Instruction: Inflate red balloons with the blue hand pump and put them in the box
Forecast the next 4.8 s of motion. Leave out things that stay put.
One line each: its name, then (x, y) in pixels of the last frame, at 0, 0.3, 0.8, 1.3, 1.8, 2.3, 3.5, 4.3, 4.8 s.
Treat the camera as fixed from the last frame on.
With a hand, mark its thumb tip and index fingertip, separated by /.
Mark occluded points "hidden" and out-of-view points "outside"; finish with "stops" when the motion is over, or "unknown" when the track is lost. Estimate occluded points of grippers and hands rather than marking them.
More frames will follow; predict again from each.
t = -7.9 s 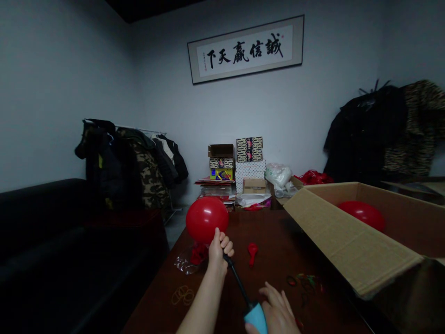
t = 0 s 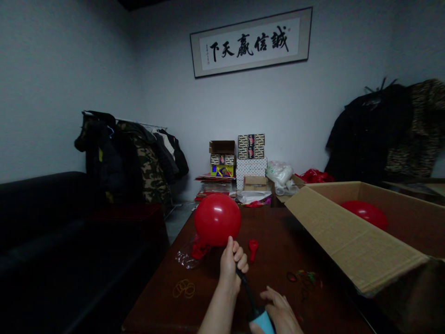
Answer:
inflated red balloon: (218, 219) (233, 229) (211, 221) (202, 218) (227, 220) (230, 233) (208, 216) (234, 226) (209, 211)
blue hand pump: (260, 320) (254, 310) (253, 316) (261, 324) (260, 308) (255, 308) (258, 329) (254, 300) (262, 324)
left hand: (231, 234)/(235, 251) (235, 242)/(240, 260) (225, 227)/(227, 243) (218, 220)/(219, 234) (237, 234)/(239, 251) (241, 244)/(242, 261) (217, 221)/(219, 235) (237, 236)/(241, 252) (220, 220)/(221, 234)
right hand: (253, 321)/(259, 319) (249, 310)/(250, 292) (248, 322)/(254, 303) unknown

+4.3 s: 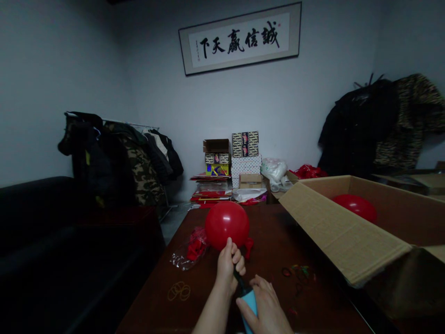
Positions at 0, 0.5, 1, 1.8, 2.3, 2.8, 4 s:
inflated red balloon: (227, 226) (201, 213) (204, 215) (221, 220) (207, 217) (196, 219) (212, 220)
blue hand pump: (247, 300) (255, 324) (256, 323) (247, 297) (252, 321) (256, 327) (248, 308)
left hand: (230, 236)/(234, 253) (212, 221)/(214, 235) (213, 220)/(216, 235) (230, 237)/(234, 252) (212, 222)/(214, 237) (212, 226)/(215, 243) (217, 228)/(220, 245)

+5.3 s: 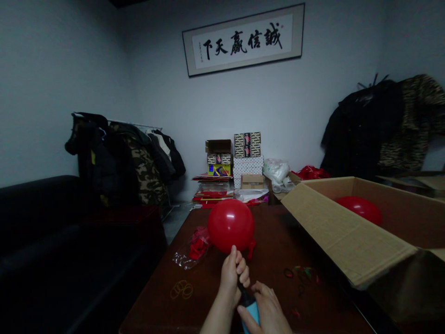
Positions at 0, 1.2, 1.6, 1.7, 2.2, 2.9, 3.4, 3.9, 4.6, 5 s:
inflated red balloon: (231, 225) (195, 212) (207, 213) (208, 216) (228, 222) (208, 212) (191, 219) (203, 219) (219, 231) (206, 210)
blue hand pump: (250, 309) (251, 322) (252, 321) (251, 313) (247, 301) (248, 309) (250, 323) (252, 320) (248, 304) (248, 309)
left hand: (236, 244)/(238, 262) (211, 220)/(212, 234) (217, 224)/(220, 239) (222, 228)/(225, 243) (232, 240)/(236, 256) (215, 225)/(217, 239) (205, 222)/(207, 236) (220, 232)/(223, 248) (229, 242)/(234, 258) (215, 222)/(217, 237)

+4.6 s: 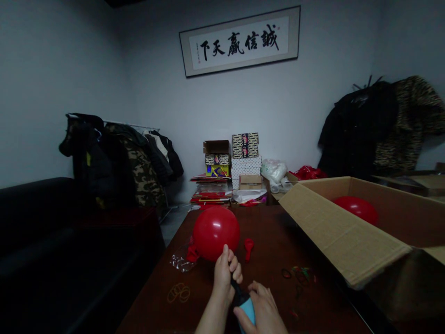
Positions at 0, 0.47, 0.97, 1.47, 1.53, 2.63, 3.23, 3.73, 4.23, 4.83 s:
inflated red balloon: (216, 233) (203, 212) (191, 229) (192, 222) (192, 223) (206, 220) (180, 229) (198, 219) (220, 228) (193, 207)
blue hand pump: (245, 306) (245, 311) (248, 326) (245, 323) (244, 318) (244, 317) (250, 328) (248, 322) (242, 307) (246, 314)
left hand: (226, 244)/(231, 260) (211, 224)/(214, 239) (204, 225)/(206, 239) (209, 231)/(212, 247) (212, 233)/(215, 248) (212, 235)/(216, 250) (201, 227)/(203, 241) (216, 235)/(220, 250) (224, 243)/(228, 260) (204, 223)/(207, 237)

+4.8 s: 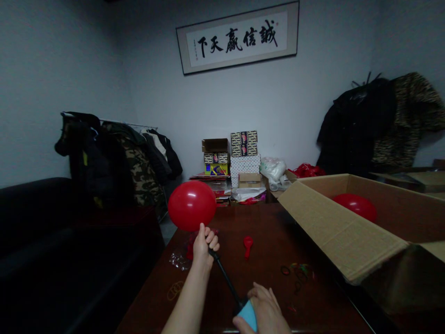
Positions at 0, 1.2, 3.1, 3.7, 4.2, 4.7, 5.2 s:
inflated red balloon: (192, 206) (215, 223) (209, 225) (188, 230) (184, 225) (195, 228) (223, 222)
blue hand pump: (245, 311) (245, 298) (242, 302) (245, 319) (248, 324) (247, 318) (243, 309)
left hand: (203, 221)/(206, 235) (225, 238)/(230, 253) (223, 242)/(227, 258) (202, 236)/(206, 252) (197, 233)/(200, 247) (214, 241)/(219, 258) (225, 246)/(230, 262)
right hand: (239, 322)/(244, 299) (236, 296)/(241, 284) (234, 303)/(240, 291) unknown

